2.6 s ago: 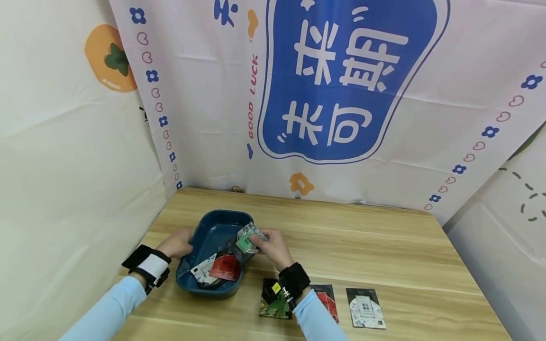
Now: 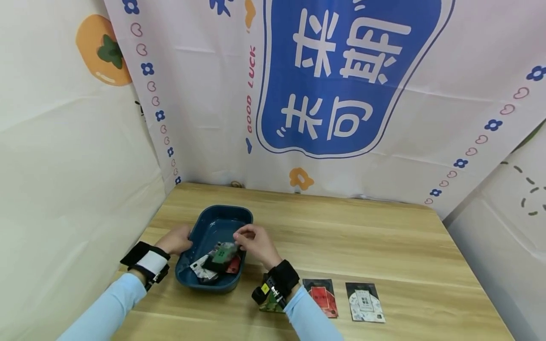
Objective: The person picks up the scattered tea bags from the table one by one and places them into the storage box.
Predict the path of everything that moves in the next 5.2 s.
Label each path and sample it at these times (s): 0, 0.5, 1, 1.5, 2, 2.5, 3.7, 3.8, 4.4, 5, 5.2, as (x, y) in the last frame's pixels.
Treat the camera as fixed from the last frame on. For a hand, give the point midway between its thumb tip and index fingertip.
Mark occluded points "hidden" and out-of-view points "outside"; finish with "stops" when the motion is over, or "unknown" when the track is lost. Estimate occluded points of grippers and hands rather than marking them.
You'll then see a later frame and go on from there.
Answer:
green and yellow patterned tea bag: (271, 299) (271, 299) (271, 299) (273, 290) (274, 287) (282, 268) (288, 249) (287, 249) (284, 248) (280, 248) (279, 248)
right hand: (228, 236) (256, 241) (269, 274) (267, 285) (265, 282) (277, 268) (282, 248) (281, 248) (277, 246) (274, 247) (272, 246)

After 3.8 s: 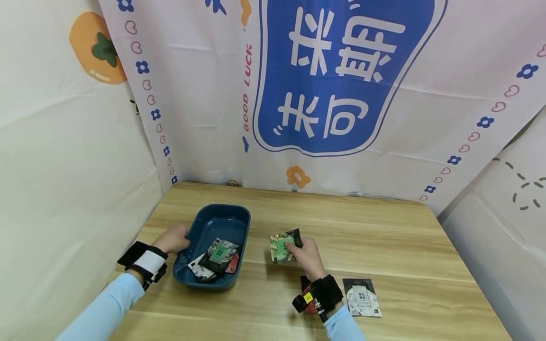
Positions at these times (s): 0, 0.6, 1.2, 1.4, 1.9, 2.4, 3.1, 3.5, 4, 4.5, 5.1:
green and yellow patterned tea bag: (285, 246) (282, 245) (278, 245) (277, 246) (274, 246) (273, 243) (270, 239) (263, 238) (255, 238) (248, 240) (240, 243)
right hand: (279, 246) (275, 244) (272, 245) (270, 244) (267, 245) (267, 241) (264, 235) (258, 234) (250, 234) (245, 238) (237, 235)

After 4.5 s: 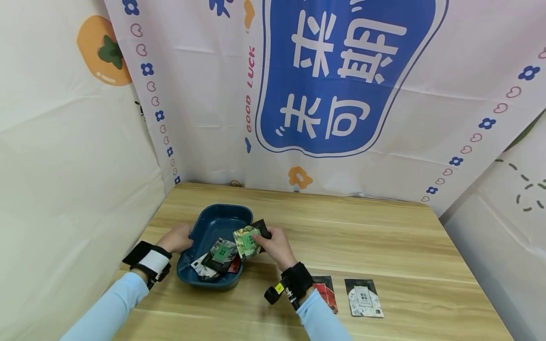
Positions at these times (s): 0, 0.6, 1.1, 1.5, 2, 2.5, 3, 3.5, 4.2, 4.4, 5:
green and yellow patterned tea bag: (251, 240) (243, 243) (238, 244) (233, 245) (224, 262) stops
red and black tea bag: (322, 294) (322, 294) (322, 294) (322, 294) (322, 294) (322, 294) (322, 294) (315, 280) (313, 282) (311, 280) (310, 262)
right hand: (247, 237) (240, 235) (238, 235) (234, 236) (228, 232) (260, 237) (298, 264) (307, 285) (307, 289) (306, 285) (309, 267)

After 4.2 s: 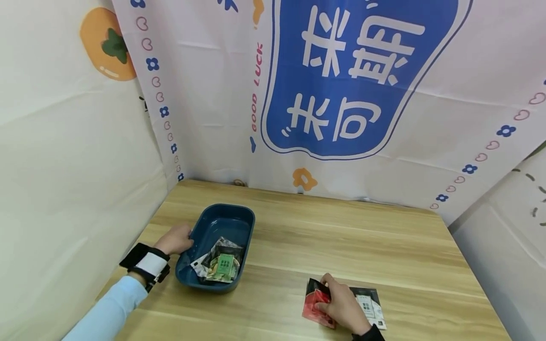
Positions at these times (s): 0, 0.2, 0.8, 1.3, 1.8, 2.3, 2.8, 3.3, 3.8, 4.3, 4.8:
red and black tea bag: (318, 302) (319, 299) (320, 277) (313, 268) (302, 263) (297, 262) (289, 259) (281, 254) (273, 251) (267, 249) (264, 246)
right hand: (309, 296) (308, 291) (311, 273) (304, 263) (294, 259) (289, 259) (282, 257) (274, 252) (265, 248) (261, 247) (258, 244)

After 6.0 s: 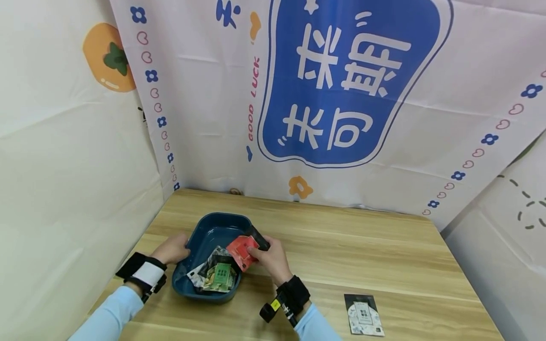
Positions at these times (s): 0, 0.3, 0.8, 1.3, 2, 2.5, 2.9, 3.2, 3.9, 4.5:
red and black tea bag: (247, 249) (243, 248) (237, 251) (233, 252) (220, 275) stops
white and black tea bag: (363, 314) (363, 314) (363, 314) (363, 314) (363, 314) (363, 314) (363, 314) (360, 310) (348, 287) (330, 274)
right hand: (242, 245) (239, 244) (234, 245) (230, 247) (243, 244) (304, 260) (338, 285) (350, 302) (340, 278) (323, 269)

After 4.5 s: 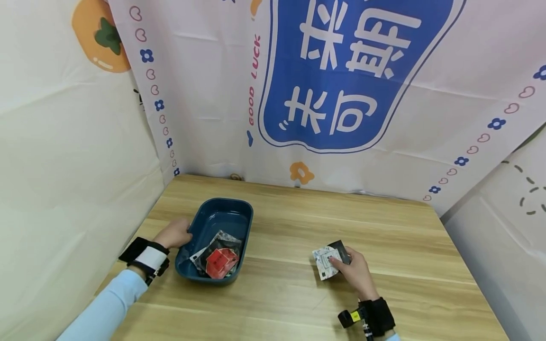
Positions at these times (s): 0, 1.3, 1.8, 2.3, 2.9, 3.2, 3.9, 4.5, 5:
white and black tea bag: (330, 260) (307, 258) (299, 255) (292, 252) (280, 247) (272, 245) (260, 246) (252, 244) (248, 241)
right hand: (323, 255) (301, 252) (292, 249) (286, 246) (274, 241) (266, 240) (255, 243) (247, 240) (243, 237)

